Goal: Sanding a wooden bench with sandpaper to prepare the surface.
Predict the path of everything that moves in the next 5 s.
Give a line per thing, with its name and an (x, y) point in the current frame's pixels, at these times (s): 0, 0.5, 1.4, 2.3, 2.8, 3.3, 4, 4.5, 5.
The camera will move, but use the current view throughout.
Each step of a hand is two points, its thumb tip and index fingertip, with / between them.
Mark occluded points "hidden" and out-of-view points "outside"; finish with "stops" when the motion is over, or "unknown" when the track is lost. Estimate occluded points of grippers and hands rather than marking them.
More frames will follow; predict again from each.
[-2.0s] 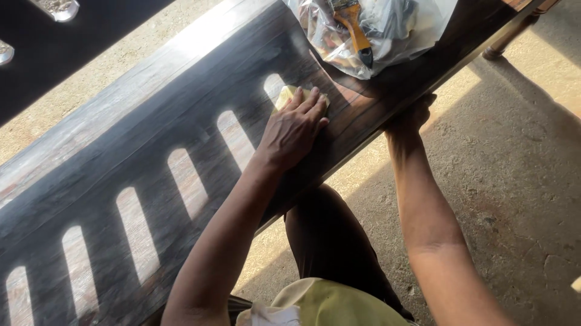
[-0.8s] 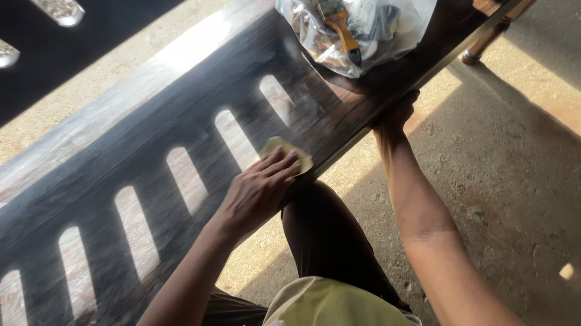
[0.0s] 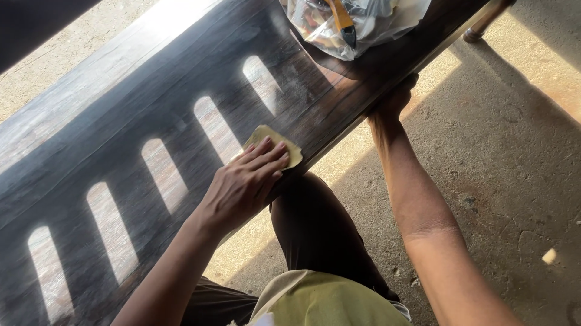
yellow folded sandpaper: (273, 149) (270, 156) (192, 209) (254, 157) (246, 139) (260, 108) (234, 106) (247, 94) (252, 77)
left hand: (286, 176)/(290, 154) (281, 180)/(283, 162) (199, 232)/(209, 213) (258, 183)/(266, 166) (250, 160)/(258, 151) (264, 130)/(271, 124) (256, 127)/(262, 104) (267, 118)/(274, 94) (286, 86)/(289, 69)
right hand: (377, 61)/(394, 68) (373, 68)/(394, 69) (399, 70)/(376, 59) (398, 80)/(379, 66) (390, 74)/(374, 66) (397, 79)/(378, 66) (400, 79)/(382, 65) stops

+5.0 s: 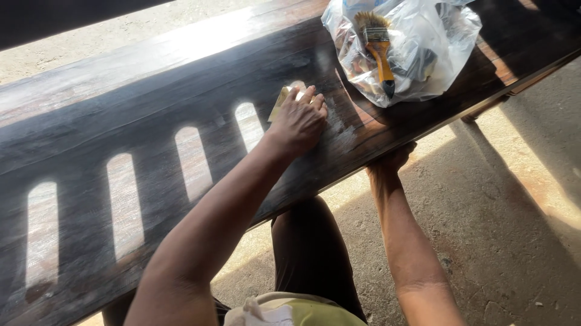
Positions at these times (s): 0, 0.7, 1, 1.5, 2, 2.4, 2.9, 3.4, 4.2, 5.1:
yellow folded sandpaper: (290, 101) (228, 147) (280, 112) (254, 133) (292, 103) (190, 151) (210, 150) (199, 139) (127, 163) (105, 171)
left hand: (319, 117)/(324, 103) (248, 172)/(258, 153) (298, 137)/(310, 116) (274, 155)/(283, 139) (318, 125)/(321, 104) (211, 176)/(221, 157) (228, 175)/(237, 157) (225, 160)/(232, 148) (157, 180)/(167, 164) (138, 189)/(145, 169)
right hand: (413, 137)/(399, 120) (412, 135)/(395, 117) (416, 142)/(399, 124) (414, 143)/(397, 124) (411, 141)/(400, 127) (412, 140)/(401, 128) (418, 137)/(399, 113) (421, 136)/(402, 109) (345, 143)/(372, 127) (350, 135)/(368, 126)

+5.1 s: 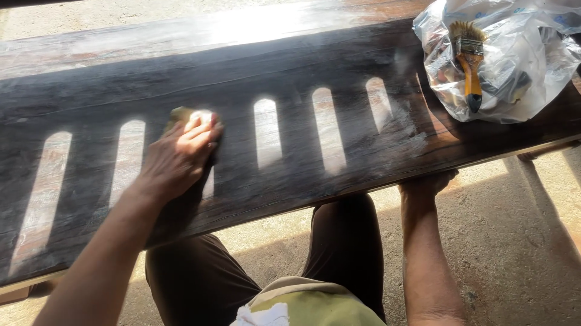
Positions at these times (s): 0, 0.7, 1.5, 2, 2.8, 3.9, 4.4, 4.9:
yellow folded sandpaper: (191, 123) (266, 173) (351, 155) (316, 153) (327, 130) (201, 174) (295, 167) (144, 178)
left hand: (214, 146)/(222, 130) (276, 204)/(292, 184) (359, 172)/(371, 162) (295, 150)/(317, 144) outside outside unknown
right hand: (413, 142)/(429, 138) (459, 157)/(443, 136) (436, 181)/(425, 181) (440, 155)/(430, 153) (325, 142)/(312, 130) (205, 186)/(187, 182) (297, 182)/(273, 174) (138, 201)/(109, 194)

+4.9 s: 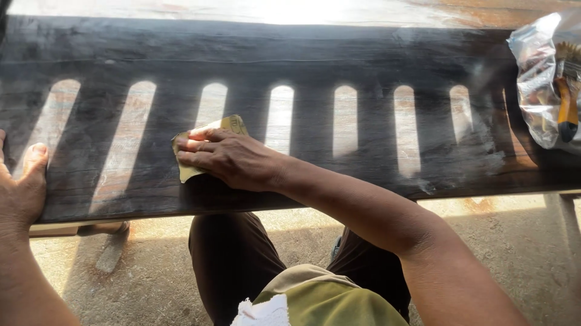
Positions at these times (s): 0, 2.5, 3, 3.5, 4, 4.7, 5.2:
yellow folded sandpaper: (209, 147) (266, 160) (297, 158) (211, 147) (270, 164) (185, 146) (299, 159)
right hand: (200, 168)/(174, 156) (262, 182)/(240, 171) (294, 180)/(273, 168) (209, 172)/(188, 164) (269, 189)/(245, 175) (181, 171)/(156, 151) (294, 180)/(273, 163)

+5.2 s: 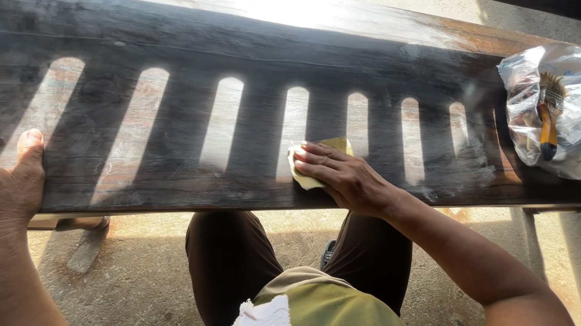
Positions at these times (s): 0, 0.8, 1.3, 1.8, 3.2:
yellow folded sandpaper: (320, 162) (336, 172) (231, 159) (304, 177) (302, 168)
right hand: (311, 182)/(294, 164) (325, 193)/(308, 177) (223, 186)/(203, 170) (296, 201)/(276, 186) (294, 191)/(275, 169)

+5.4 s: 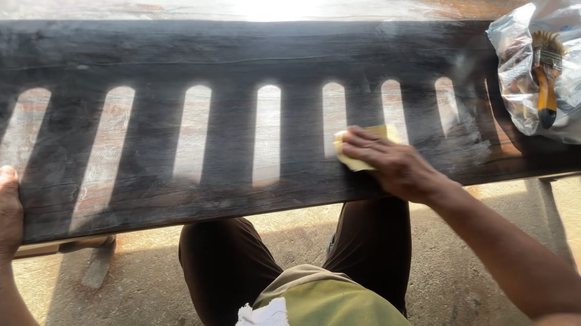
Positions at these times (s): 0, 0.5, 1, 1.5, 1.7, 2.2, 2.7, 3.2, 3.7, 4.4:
yellow folded sandpaper: (367, 147) (224, 147) (396, 120) (235, 118) (317, 102) (292, 89) (354, 90) (262, 86) (372, 85) (312, 85)
left hand: (12, 177)/(28, 201) (6, 176)/(9, 189) (11, 184)/(20, 195) (10, 169)/outside (15, 170)/outside (15, 171)/outside (13, 169)/outside (10, 185)/outside stops
right hand: (359, 171)/(342, 149) (219, 165)/(195, 159) (387, 133)/(371, 115) (233, 133)/(210, 126) (322, 111)/(311, 112) (291, 108)/(272, 95) (345, 103)/(333, 95) (259, 103)/(240, 91) (357, 100)/(346, 85) (310, 96)/(294, 89)

